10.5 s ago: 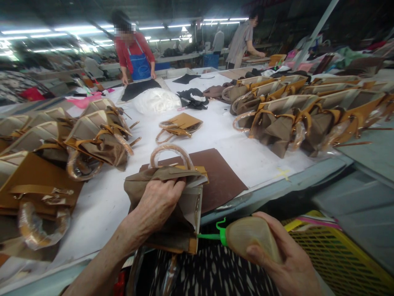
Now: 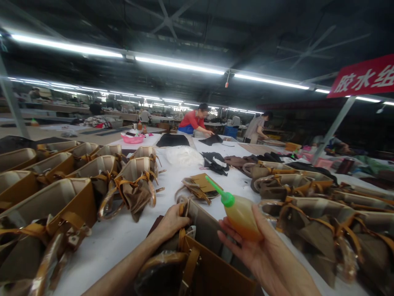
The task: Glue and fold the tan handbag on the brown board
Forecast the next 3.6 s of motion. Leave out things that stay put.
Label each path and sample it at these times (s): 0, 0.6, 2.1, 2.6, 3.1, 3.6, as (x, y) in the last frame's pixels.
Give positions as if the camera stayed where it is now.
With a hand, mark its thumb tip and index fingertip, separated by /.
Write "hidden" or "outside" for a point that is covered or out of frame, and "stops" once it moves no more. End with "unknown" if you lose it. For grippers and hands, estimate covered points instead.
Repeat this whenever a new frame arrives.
tan and olive handbag: (200, 255) (212, 262) (176, 292) (179, 293) (181, 292) (179, 286)
glue bottle with green nozzle: (241, 217) (283, 234) (305, 290) (305, 295) outside outside
left hand: (193, 222)/(193, 215) (203, 211)/(203, 211) (215, 279)/(211, 262) (213, 276)/(212, 263) (216, 276)/(211, 261) (216, 268)/(213, 256)
right hand: (248, 206)/(234, 207) (294, 223)/(267, 223) (309, 294)/(315, 270) outside/(316, 279) unknown

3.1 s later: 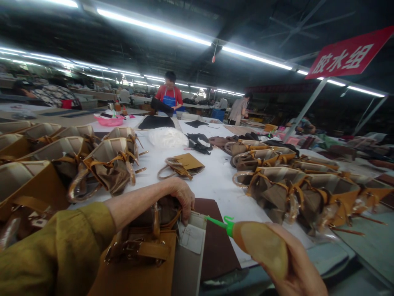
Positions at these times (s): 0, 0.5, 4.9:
tan and olive handbag: (153, 249) (151, 245) (164, 223)
glue bottle with green nozzle: (257, 237) (259, 238) (249, 243)
left hand: (186, 232)/(184, 222) (186, 227)/(186, 219) (193, 207)/(194, 204)

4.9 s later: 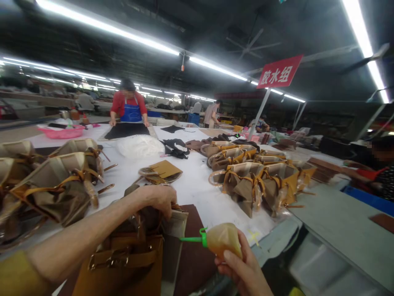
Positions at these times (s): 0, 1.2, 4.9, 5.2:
tan and olive handbag: (132, 247) (128, 265) (130, 242) (131, 248)
glue bottle with green nozzle: (222, 241) (218, 233) hidden (214, 237)
right hand: (223, 248)/(229, 228) (220, 238)/(224, 220) unknown

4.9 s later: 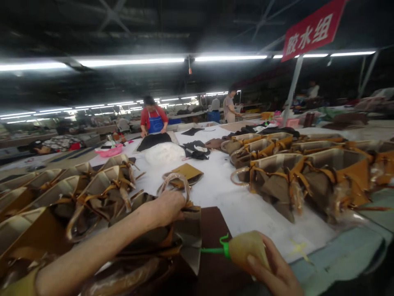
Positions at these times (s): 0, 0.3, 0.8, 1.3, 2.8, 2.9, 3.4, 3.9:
tan and olive handbag: (151, 243) (151, 249) (148, 257) (145, 265) (139, 291) (138, 295) outside outside
glue bottle with green nozzle: hidden (237, 246) (225, 238) (226, 253) (232, 265) (231, 267) (231, 278) (229, 269)
left hand: (182, 218)/(180, 213) (183, 220)/(180, 217) (179, 238)/(176, 233) (178, 244)/(176, 237) (171, 260)/(175, 248) (171, 263)/(176, 250) (168, 270)/(175, 252) (167, 274)/(173, 255)

